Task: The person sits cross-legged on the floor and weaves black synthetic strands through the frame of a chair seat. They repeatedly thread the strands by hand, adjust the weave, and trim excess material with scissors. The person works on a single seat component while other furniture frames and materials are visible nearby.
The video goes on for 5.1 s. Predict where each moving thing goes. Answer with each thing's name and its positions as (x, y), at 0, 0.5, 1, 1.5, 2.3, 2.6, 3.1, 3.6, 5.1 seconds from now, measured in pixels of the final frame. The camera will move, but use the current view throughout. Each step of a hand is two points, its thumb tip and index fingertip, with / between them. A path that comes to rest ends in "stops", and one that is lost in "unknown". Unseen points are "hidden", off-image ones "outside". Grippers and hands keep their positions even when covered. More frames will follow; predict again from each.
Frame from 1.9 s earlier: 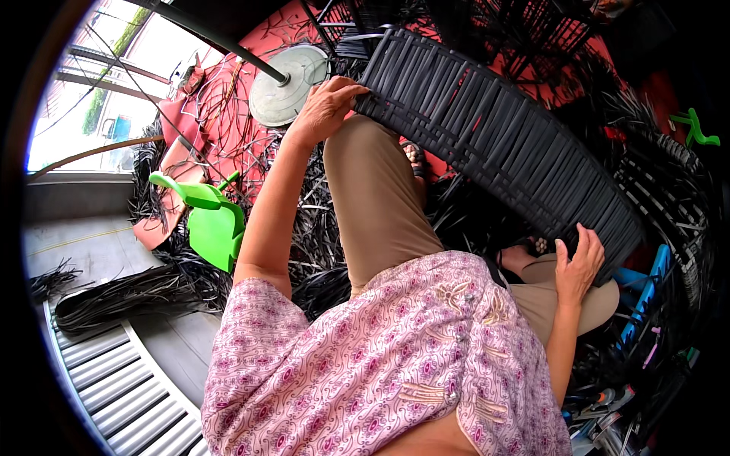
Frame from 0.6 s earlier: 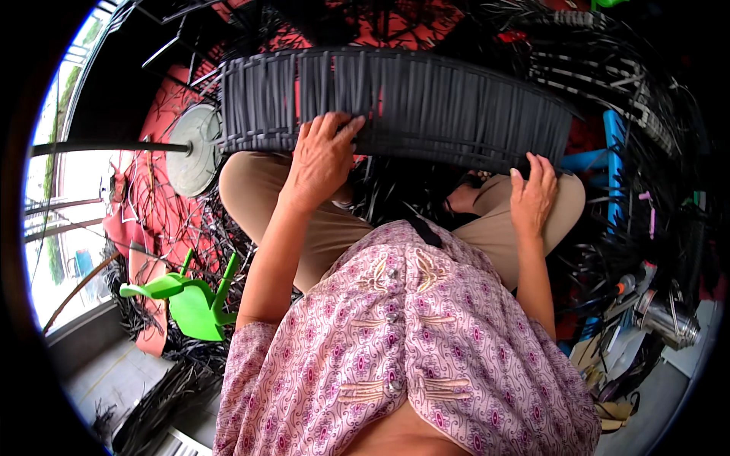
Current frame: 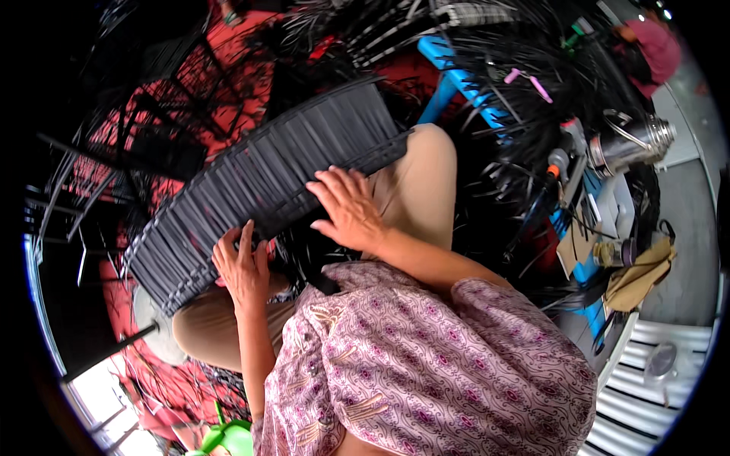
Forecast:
long black synthetic strand: hidden hidden hidden (519, 161) (450, 200) (421, 243) (411, 247) (302, 252) (308, 256)
left hand: (262, 245)/(249, 223) (273, 242)/(258, 221) (272, 244)/(257, 221) (274, 244)/(258, 221) (282, 245)/(276, 229) (282, 258)/(279, 247) (282, 254)/(285, 257) (275, 253)/(282, 242) (288, 257)/(289, 251)
right hand: (317, 225)/(311, 185) (485, 120)/(485, 117) (534, 161)/(525, 150) (528, 149)/(529, 145) (354, 236)/(346, 221) (300, 269)/(279, 231) (315, 262)/(319, 259) (317, 252)/(319, 251) (322, 247)/(320, 244)

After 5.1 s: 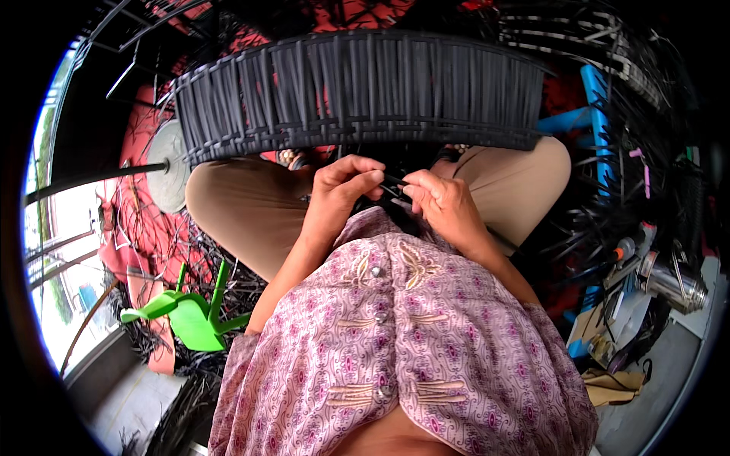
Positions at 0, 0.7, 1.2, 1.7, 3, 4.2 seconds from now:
black woven chair panel: (359, 88) (356, 83) (345, 117) (348, 130) (349, 134) (342, 136)
long black synthetic strand: (395, 182) (511, 181) (492, 214) (510, 175) (481, 184) (461, 160)
left hand: (374, 172)/(377, 166) (255, 121)/(256, 132) (260, 140)/(249, 138) (478, 180)/(474, 167) (473, 181)/(468, 172) (455, 163)/(448, 154)
right hand: (415, 182)/(413, 177) (526, 114)/(518, 110) (499, 159)/(489, 155) (514, 185)/(503, 183) (487, 187)/(486, 182) (468, 162)/(471, 154)

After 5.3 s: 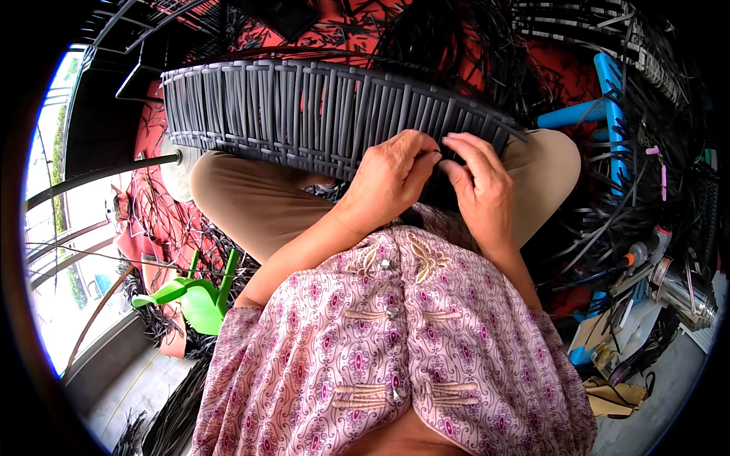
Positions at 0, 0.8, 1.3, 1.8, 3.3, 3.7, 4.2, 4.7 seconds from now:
black woven chair panel: (340, 120) (329, 119) (329, 118) (329, 117) (327, 115) (320, 113) stops
long black synthetic strand: (441, 154) (432, 128) (430, 136) (423, 146) (493, 210) (486, 212) (487, 199) (489, 198)
left hand: (435, 157)/(432, 150) (414, 141)/(409, 128) (420, 140)/(415, 132) (412, 140)/(411, 136) (383, 123)/(379, 112) (366, 129)/(362, 127) (358, 114)/(344, 109) (359, 116)/(351, 116)
right hand: (448, 159)/(452, 148) (436, 135)/(440, 133) (439, 136)/(441, 135) (429, 150)/(433, 145) (395, 129)/(399, 128) (385, 138)/(390, 130) (371, 121)/(371, 119) (372, 118)/(377, 117)

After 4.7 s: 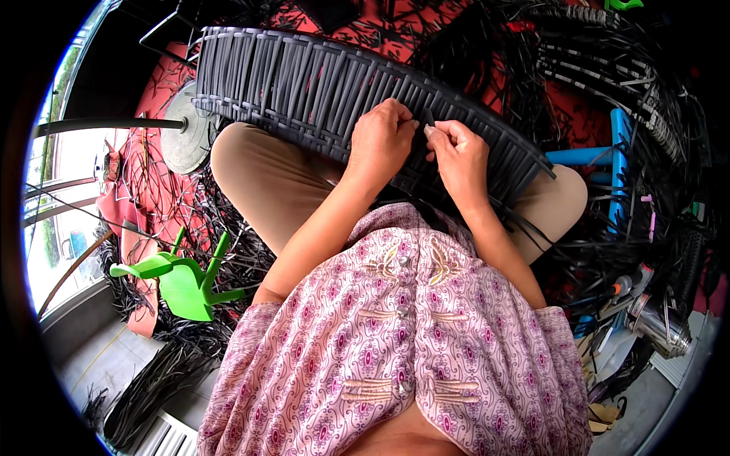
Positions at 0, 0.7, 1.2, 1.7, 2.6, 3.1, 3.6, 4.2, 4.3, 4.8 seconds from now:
black woven chair panel: (374, 112) (368, 109) (363, 113) (370, 113) (369, 113) (369, 110) (361, 107) stops
long black synthetic strand: (519, 221) (518, 221) (513, 224) (511, 213) (507, 196) (503, 185) (498, 184) (508, 195) stops
left hand: (413, 123)/(404, 120) (396, 121)/(393, 118) (375, 103)/(375, 101) (384, 106)/(370, 94) (376, 111)/(369, 102) (375, 118)/(368, 105) (377, 117)/(368, 106) (381, 119)/(373, 111) (379, 120)/(375, 110) (374, 114)/(372, 115)
right hand: (428, 128)/(429, 128) (411, 135)/(418, 131) (407, 119)/(404, 119) (400, 141)/(402, 137) (385, 154)/(392, 145) (384, 168)/(388, 157) (396, 178)/(391, 167) (398, 116)/(401, 119) (396, 118)/(400, 119) (383, 118)/(391, 117)

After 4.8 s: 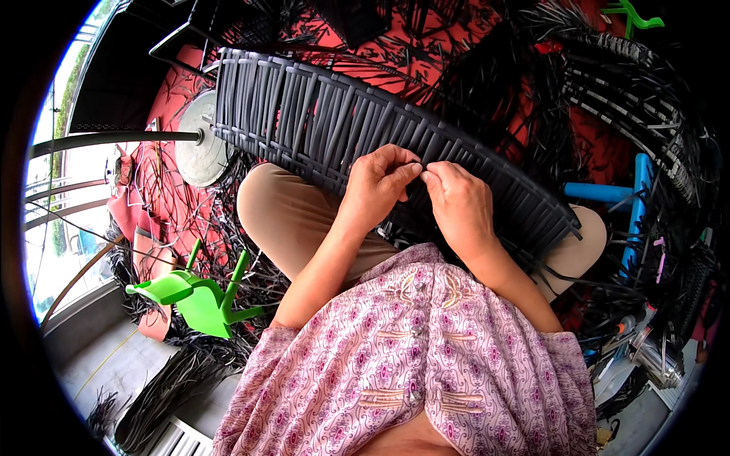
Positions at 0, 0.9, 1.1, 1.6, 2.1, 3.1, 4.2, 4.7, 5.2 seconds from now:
black woven chair panel: (399, 150) (395, 149) (395, 152) (393, 152) (390, 152) (391, 150) (385, 148) (378, 153) (390, 147)
long black synthetic strand: (538, 267) (539, 266) (538, 268) (537, 270) (538, 275) (536, 276) (540, 281) (532, 290) (541, 283)
left hand: (415, 166)/(412, 165) (397, 147)/(390, 134) (394, 142)/(390, 134) (392, 144)/(394, 131) (383, 148)/(383, 139) (372, 130)/(359, 124) (365, 127)/(366, 122) (332, 127)/(332, 126) (341, 119)/(331, 109)
right hand: (426, 174)/(434, 173) (420, 157)/(420, 152) (420, 154)/(421, 144) (417, 159)/(411, 143) (409, 154)/(407, 146) (400, 146)/(398, 148) (379, 133)/(384, 133) (348, 144)/(348, 120) (358, 122)/(357, 124)

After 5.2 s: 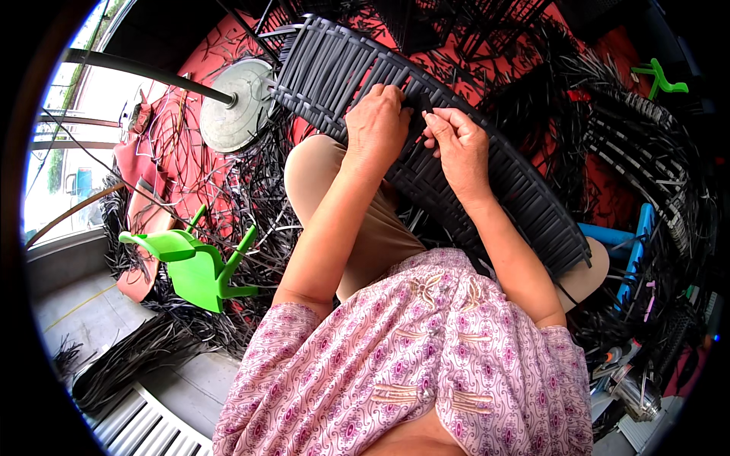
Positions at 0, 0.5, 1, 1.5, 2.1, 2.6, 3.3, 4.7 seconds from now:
long black synthetic strand: (557, 283) (557, 284) (563, 295) (564, 298) (567, 302) (569, 302) (394, 87) (376, 80)
left hand: (405, 111)/(398, 100) (404, 108)/(401, 101) (405, 104)/(402, 99) (390, 97)/(384, 98) (371, 78)/(366, 76) (385, 87)/(377, 78) (385, 80)/(384, 77) (365, 67)/(358, 63)
right hand: (429, 115)/(425, 117) (421, 128)/(421, 128) (425, 115)/(424, 122) (409, 122)/(419, 114) (400, 103)/(397, 107) (406, 96)/(403, 102) (400, 87)/(407, 97) (381, 72)/(383, 78)

